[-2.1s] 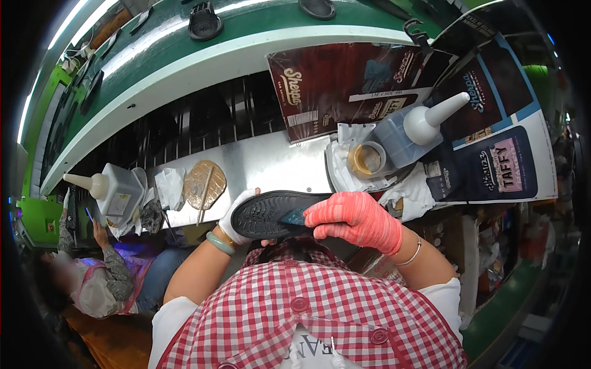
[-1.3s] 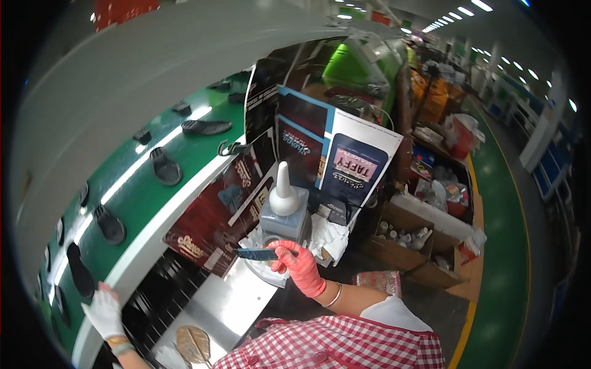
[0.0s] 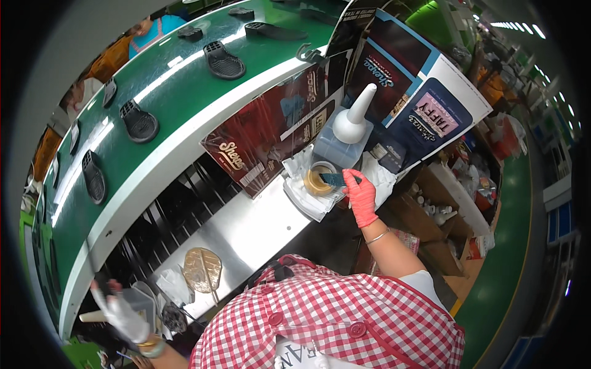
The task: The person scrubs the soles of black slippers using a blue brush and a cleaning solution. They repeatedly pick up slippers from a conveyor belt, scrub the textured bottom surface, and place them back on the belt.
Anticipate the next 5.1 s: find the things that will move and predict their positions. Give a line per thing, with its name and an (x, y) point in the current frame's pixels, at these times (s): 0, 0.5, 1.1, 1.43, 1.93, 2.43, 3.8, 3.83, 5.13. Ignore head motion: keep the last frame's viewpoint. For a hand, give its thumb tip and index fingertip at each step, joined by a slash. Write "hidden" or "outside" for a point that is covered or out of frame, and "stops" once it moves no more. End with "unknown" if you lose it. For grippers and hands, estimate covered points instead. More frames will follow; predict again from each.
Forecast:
blue brush: (336, 179) (328, 177) (330, 176) (330, 177) (318, 194) (286, 230) (290, 277) (288, 278) (331, 185)
black slipper sole: (98, 272) (268, 264) (262, 244) (260, 239) (257, 243) (267, 240) (290, 259) (289, 259) (229, 250)
left hand: (108, 293)/(97, 280) (251, 279)/(247, 271) (252, 256)/(266, 249) (248, 252)/(259, 243) (236, 259)/(260, 246) (233, 263)/(271, 241) (251, 244)/(296, 239) (252, 244)/(296, 241) (229, 267)/(225, 247)
right hand: (346, 173)/(345, 173) (334, 173)/(334, 171) (336, 170)/(335, 169) (336, 170)/(335, 169) (335, 180)/(327, 183) (299, 210)/(290, 213) (288, 261)/(285, 266) (286, 262)/(284, 267) (352, 167)/(341, 173)

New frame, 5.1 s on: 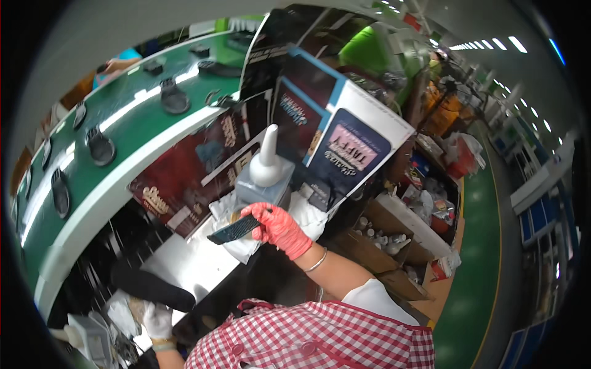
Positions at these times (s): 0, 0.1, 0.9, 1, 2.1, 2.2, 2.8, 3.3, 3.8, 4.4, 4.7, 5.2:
blue brush: (235, 230) (244, 223) (262, 218) (259, 219) (200, 272) (190, 280) (179, 274) (174, 251) (188, 289) (193, 306) (188, 307) (187, 309)
black slipper sole: (153, 287) (179, 301) (182, 287) (183, 284) (169, 280) (167, 278) (167, 276) (175, 278) (173, 277) (186, 280) (196, 289) (201, 305)
left hand: (158, 303)/(156, 285) (184, 314)/(165, 297) (165, 301)/(184, 292) (164, 299)/(185, 290) (158, 304)/(180, 284) (156, 305)/(176, 282) (167, 312)/(182, 280) (175, 316)/(196, 285) (163, 304)/(185, 281) (163, 293)/(186, 277) (173, 291)/(191, 281) (185, 287)/(205, 283)
right hand: (255, 212)/(246, 218) (264, 208)/(254, 211) (270, 207)/(267, 208) (268, 210)/(266, 210) (214, 249)/(206, 253) (201, 259)/(194, 261) (191, 260)/(184, 259) (187, 234)/(180, 237) (197, 271)/(191, 275) (198, 291)/(193, 292) (187, 290)/(187, 294) (179, 297)/(183, 298)

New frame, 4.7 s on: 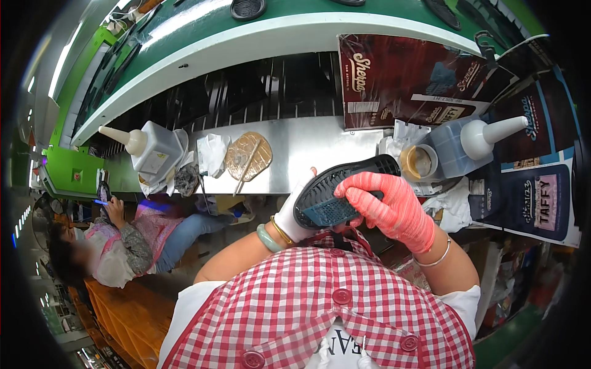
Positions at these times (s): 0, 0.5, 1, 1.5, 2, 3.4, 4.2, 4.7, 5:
blue brush: (332, 210) (327, 210) (346, 211) (366, 214) (367, 202) (411, 143) (365, 140) (359, 144) (368, 157)
black slipper sole: (340, 189) (326, 210) (319, 213) (318, 216) (323, 207) (262, 198) (243, 108) (213, 14) (213, 14)
left hand: (310, 171)/(342, 177) (329, 178)/(353, 190) (318, 175)/(339, 195) (302, 175)/(320, 189) (311, 169)/(339, 195) (247, 207)/(225, 194) (170, 142)/(201, 103) (196, 76)/(214, 78) (77, 268)/(77, 276)
right hand: (353, 194)/(341, 195) (335, 194)/(331, 194) (354, 196)/(347, 199) (379, 203)/(371, 204) (387, 206)/(380, 198) (445, 142)/(433, 139) (398, 143)/(388, 141) (387, 141)/(379, 141) (395, 158)/(387, 158)

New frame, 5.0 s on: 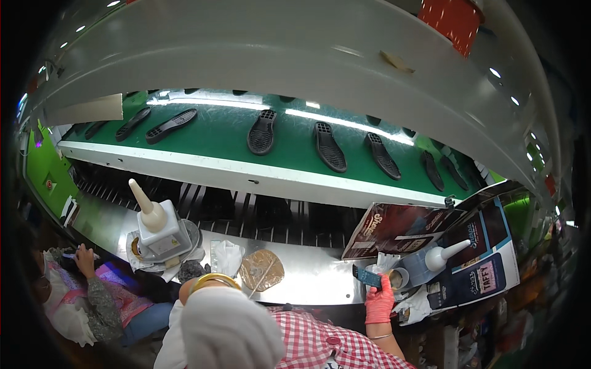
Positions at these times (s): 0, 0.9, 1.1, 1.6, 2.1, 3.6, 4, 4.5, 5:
blue brush: (368, 277) (365, 276) (368, 279) (376, 285) (376, 280) (362, 299) (377, 294) (401, 281) (400, 279)
black slipper sole: (172, 125) (172, 125) (172, 125) (172, 125) (172, 125) (176, 116) (187, 107) (321, 255) (356, 283)
left hand: outside outside outside outside/(425, 342) (299, 299)/(304, 296) (157, 121)/(145, 121) (173, 116)/(173, 121) (288, 272)/(292, 263) (332, 296)/(339, 289)
right hand: (387, 276)/(380, 277) (383, 273)/(376, 274) (387, 277)/(381, 277) (392, 285)/(386, 283) (393, 279)/(385, 279) (379, 307)/(372, 304) (394, 301)/(389, 299) (409, 282)/(407, 282) (407, 279)/(404, 278)

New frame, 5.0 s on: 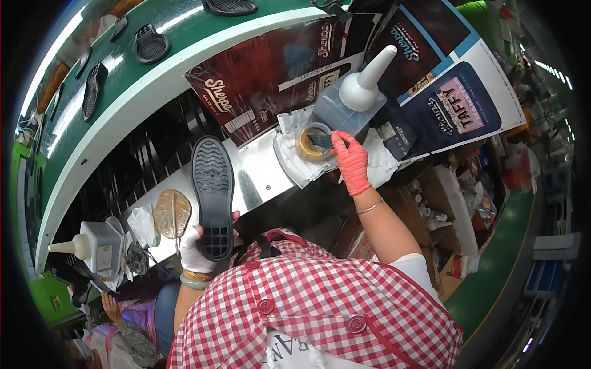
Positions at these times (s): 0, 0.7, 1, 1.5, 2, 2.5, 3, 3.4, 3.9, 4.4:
blue brush: (324, 141) (324, 143) (313, 152) (247, 177) (241, 203) (240, 222) (234, 226) (227, 234) (258, 220) (323, 141)
black slipper sole: (213, 196) (227, 195) (223, 194) (224, 185) (212, 178) (217, 181) (242, 204) (238, 226) (247, 225) (214, 206)
left hand: (201, 226)/(218, 205) (214, 212)/(224, 196) (200, 208)/(222, 193) (189, 206)/(225, 183) (184, 196)/(218, 172) (188, 192)/(223, 170) (208, 181)/(258, 184) (213, 180)/(263, 193) (209, 183)/(262, 205) (181, 212)/(207, 200)
right hand: (333, 137)/(332, 137) (335, 135)/(333, 136) (334, 143)/(326, 143) (267, 155)/(258, 159) (257, 184)/(250, 186) (254, 205)/(248, 204) (235, 202)/(236, 208) (222, 220)/(225, 220) (268, 192)/(268, 198) (336, 131)/(333, 130)

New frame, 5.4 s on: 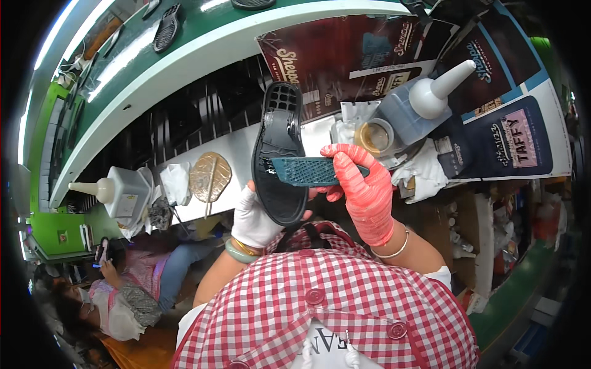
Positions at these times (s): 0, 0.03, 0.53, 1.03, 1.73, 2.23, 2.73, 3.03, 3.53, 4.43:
blue brush: (309, 172) (308, 172) (304, 165) (311, 128) (293, 196) (292, 211) (276, 203) (276, 203) (295, 202) (328, 191)
black slipper sole: (280, 154) (279, 154) (279, 159) (282, 169) (277, 165) (286, 169) (283, 194) (282, 202) (288, 205) (277, 207)
left hand: (247, 180)/(289, 166) (246, 182)/(290, 165) (257, 198)/(289, 174) (259, 220)/(290, 186) (245, 188)/(283, 175) (246, 178)/(285, 168) (256, 176)/(288, 178) (258, 176)/(293, 188) (258, 178)/(284, 187) (235, 181)/(272, 196)
right hand: (343, 154)/(329, 151) (340, 157)/(326, 152) (332, 153)/(321, 147) (341, 116)/(325, 116) (315, 180)/(305, 182) (312, 196)/(302, 194) (279, 183)/(277, 187) (277, 183)/(276, 185) (299, 184)/(297, 188) (335, 176)/(332, 176)

